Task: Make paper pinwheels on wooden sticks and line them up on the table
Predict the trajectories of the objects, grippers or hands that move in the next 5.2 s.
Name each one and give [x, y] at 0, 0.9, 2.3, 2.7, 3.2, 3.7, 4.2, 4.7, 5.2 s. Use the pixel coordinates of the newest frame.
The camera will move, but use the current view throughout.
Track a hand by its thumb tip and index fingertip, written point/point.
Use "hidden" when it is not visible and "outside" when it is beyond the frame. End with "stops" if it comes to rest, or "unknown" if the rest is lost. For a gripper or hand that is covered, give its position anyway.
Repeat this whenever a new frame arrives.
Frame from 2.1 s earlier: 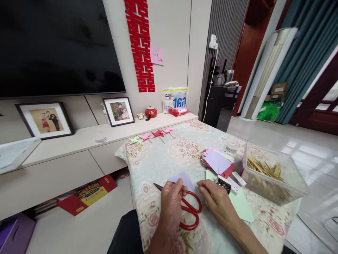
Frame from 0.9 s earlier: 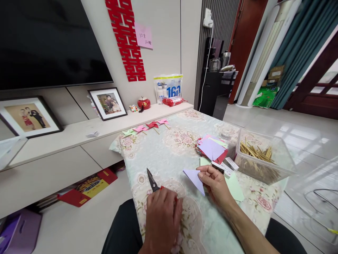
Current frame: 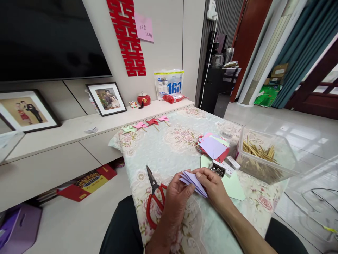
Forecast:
lavender paper square: [194, 183] [190, 181] [198, 181] [198, 181] [200, 181] [198, 183] [193, 182] [193, 184] [191, 166]
left hand: [194, 184]/[190, 173] [190, 182]/[186, 176] [195, 191]/[192, 178] [195, 192]/[191, 180] [202, 195]/[192, 170] [199, 191]/[197, 177] [194, 185]/[193, 178] [196, 184]/[196, 178] [194, 165]/[190, 162]
right hand: [195, 173]/[193, 176] [193, 180]/[187, 174] [204, 171]/[199, 180] [203, 173]/[199, 180] [199, 177]/[206, 182] [197, 178]/[205, 183] [199, 176]/[199, 180] [200, 180]/[199, 178] [207, 168]/[201, 167]

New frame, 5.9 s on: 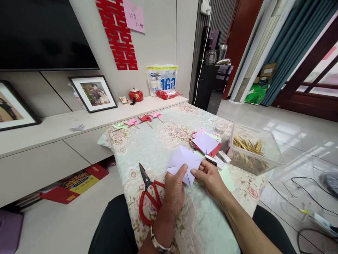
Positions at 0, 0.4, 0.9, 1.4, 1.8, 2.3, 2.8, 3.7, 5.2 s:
lavender paper square: [185, 164] [184, 164] [184, 164] [190, 160] [192, 165] [186, 161] [183, 163] [184, 163] [188, 164]
left hand: [189, 165]/[185, 159] [188, 164]/[184, 158] [187, 165]/[182, 160] [183, 166]/[170, 163] [191, 169]/[187, 162] [188, 166]/[186, 163] [183, 165]/[183, 162] [186, 166]/[185, 162] [191, 170]/[188, 164]
right hand: [190, 172]/[191, 165] [193, 167]/[192, 169] [190, 173]/[192, 170] [196, 164]/[201, 169] [199, 166]/[196, 167] [192, 175]/[184, 175] [193, 175]/[185, 176] [190, 173]/[189, 178] [192, 170]/[195, 177]

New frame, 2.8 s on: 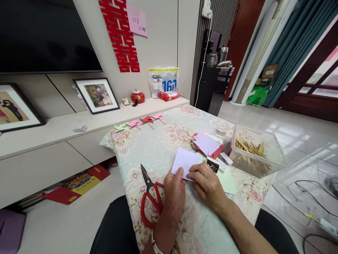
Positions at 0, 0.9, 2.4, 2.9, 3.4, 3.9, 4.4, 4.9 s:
lavender paper square: [185, 164] [186, 164] [190, 166] [188, 171] [190, 183] [191, 183] [190, 183] [179, 177]
left hand: [185, 167]/[185, 164] [188, 168]/[187, 163] [193, 172]/[190, 166] [187, 173]/[183, 169] [189, 185]/[186, 176] [192, 185]/[187, 173] [194, 184]/[191, 177] [180, 176]/[180, 173]
right hand: [195, 177]/[187, 178] [192, 175]/[191, 180] [194, 172]/[197, 179] [205, 165]/[205, 159] [194, 180]/[191, 159] [193, 182]/[193, 160] [191, 184]/[190, 166] [197, 176]/[196, 176]

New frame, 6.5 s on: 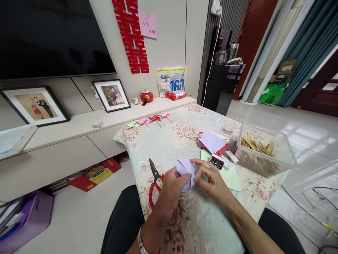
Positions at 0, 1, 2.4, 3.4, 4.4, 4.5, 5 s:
lavender paper square: [186, 173] [187, 175] [193, 182] [197, 174] [180, 183] [178, 186] [184, 186]
left hand: [192, 176]/[192, 175] [193, 178]/[192, 176] [187, 187]/[190, 186] [200, 178]/[198, 169] [180, 181]/[180, 177] [179, 183]/[180, 179] [184, 184]/[184, 177]
right hand: [194, 178]/[197, 183] [195, 180]/[197, 184] [195, 188]/[189, 160] [197, 173]/[200, 151] [200, 178]/[198, 165] [198, 178]/[194, 166] [204, 176]/[199, 172]

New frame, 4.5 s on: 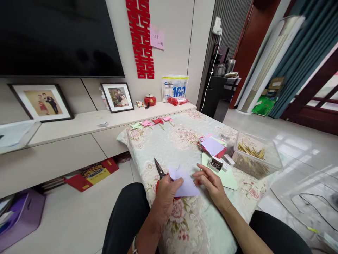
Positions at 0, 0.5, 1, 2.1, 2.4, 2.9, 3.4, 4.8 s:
lavender paper square: [184, 181] [190, 181] [192, 185] [197, 189] [198, 192] [197, 192] [190, 192] [198, 199]
left hand: [186, 178]/[185, 176] [191, 179]/[189, 174] [192, 183]/[190, 180] [199, 189]/[197, 182] [199, 188]/[194, 178] [200, 193]/[197, 185] [191, 191]/[190, 185] [199, 198]/[197, 192]
right hand: [202, 175]/[198, 165] [207, 173]/[202, 170] [215, 180]/[206, 167] [205, 192]/[211, 171] [204, 191]/[210, 170] [208, 190]/[210, 172] [212, 205]/[208, 200] [215, 193]/[209, 180]

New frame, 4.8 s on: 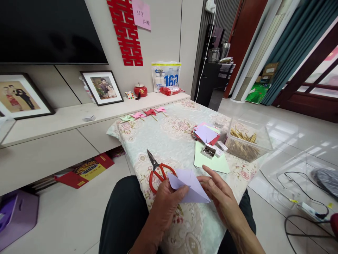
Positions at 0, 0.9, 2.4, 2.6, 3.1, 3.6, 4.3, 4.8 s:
lavender paper square: [190, 186] [192, 188] [187, 185] [183, 182] [185, 183] [187, 185] stops
right hand: [208, 179]/[202, 167] [201, 183]/[201, 167] [209, 180]/[208, 168] [203, 190]/[198, 189] [199, 194]/[191, 196] [195, 192]/[193, 199] [194, 191]/[194, 197] [194, 189]/[193, 196]

